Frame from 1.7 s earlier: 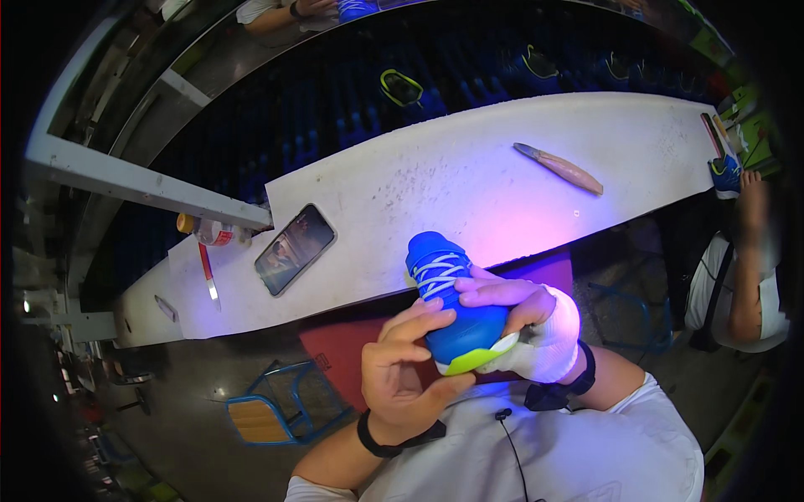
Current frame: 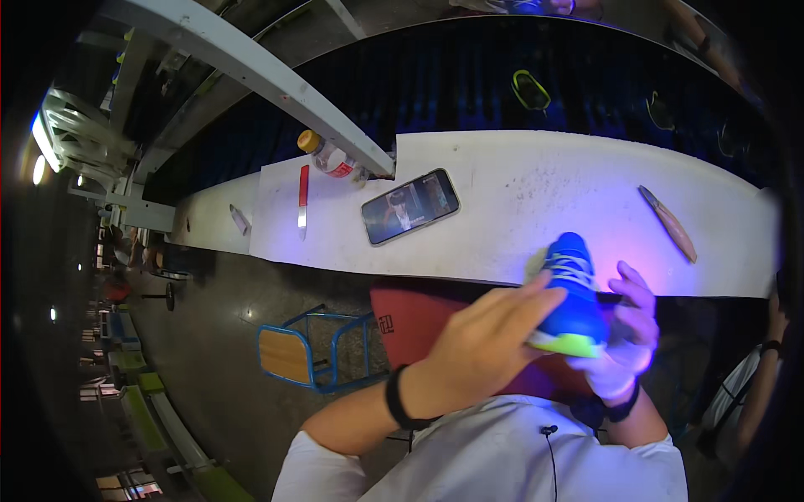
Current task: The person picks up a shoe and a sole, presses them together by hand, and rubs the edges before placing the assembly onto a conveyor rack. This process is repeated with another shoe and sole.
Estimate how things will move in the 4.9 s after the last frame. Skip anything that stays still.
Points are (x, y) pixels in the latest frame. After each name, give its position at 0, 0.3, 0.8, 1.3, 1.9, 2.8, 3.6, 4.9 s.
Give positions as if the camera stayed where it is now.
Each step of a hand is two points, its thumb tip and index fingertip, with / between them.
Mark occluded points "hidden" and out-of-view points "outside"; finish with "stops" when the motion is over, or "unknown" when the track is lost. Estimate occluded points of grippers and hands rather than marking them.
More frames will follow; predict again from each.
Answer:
blue sneaker with white and green sole: (569, 296) (595, 318) (587, 316) (603, 304) (579, 266) (578, 264) (517, 287) (595, 96)
blue sneaker upper with white laces: (530, 94) (530, 94) (530, 94) (530, 94) (530, 94) (530, 94) (530, 94) (450, 89)
left hand: (537, 353)/(557, 282) (565, 349)/(570, 317) (589, 363)/(579, 347) (599, 327)/(605, 298) (589, 317)/(592, 226) (604, 313)/(586, 229) (539, 335)/(533, 280) (495, 98)/(457, 86)
right hand: (557, 361)/(607, 311) (569, 410)/(609, 342) (567, 403)/(608, 343) (646, 346)/(658, 305) (605, 301)/(616, 222) (670, 252)/(628, 222) (549, 316)/(576, 255) outside

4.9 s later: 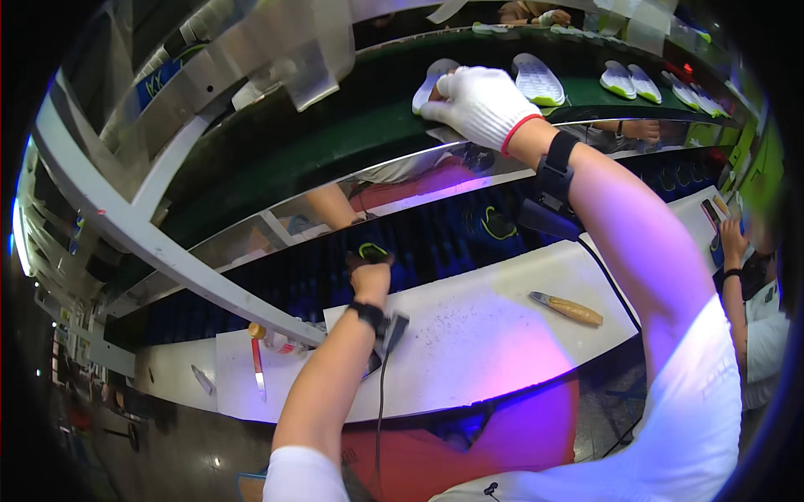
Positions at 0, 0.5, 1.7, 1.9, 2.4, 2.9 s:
blue sneaker upper with white laces: (371, 250) (426, 278) (481, 381) (490, 392) (483, 411) (454, 411)
white and green shoe sole: (435, 88) (461, 82) (533, 408) (507, 422) (495, 446) (455, 451)
left hand: (408, 254)/(375, 248) (424, 281)/(426, 280) (492, 405)/(478, 395) (487, 431)/(478, 422) (488, 459)/(459, 448) (430, 457)/(434, 432)
right hand: (455, 112)/(466, 105) (449, 100)/(462, 98) (540, 418)/(555, 395) (509, 429)/(526, 410) (492, 455)/(519, 432) (468, 442)/(475, 426)

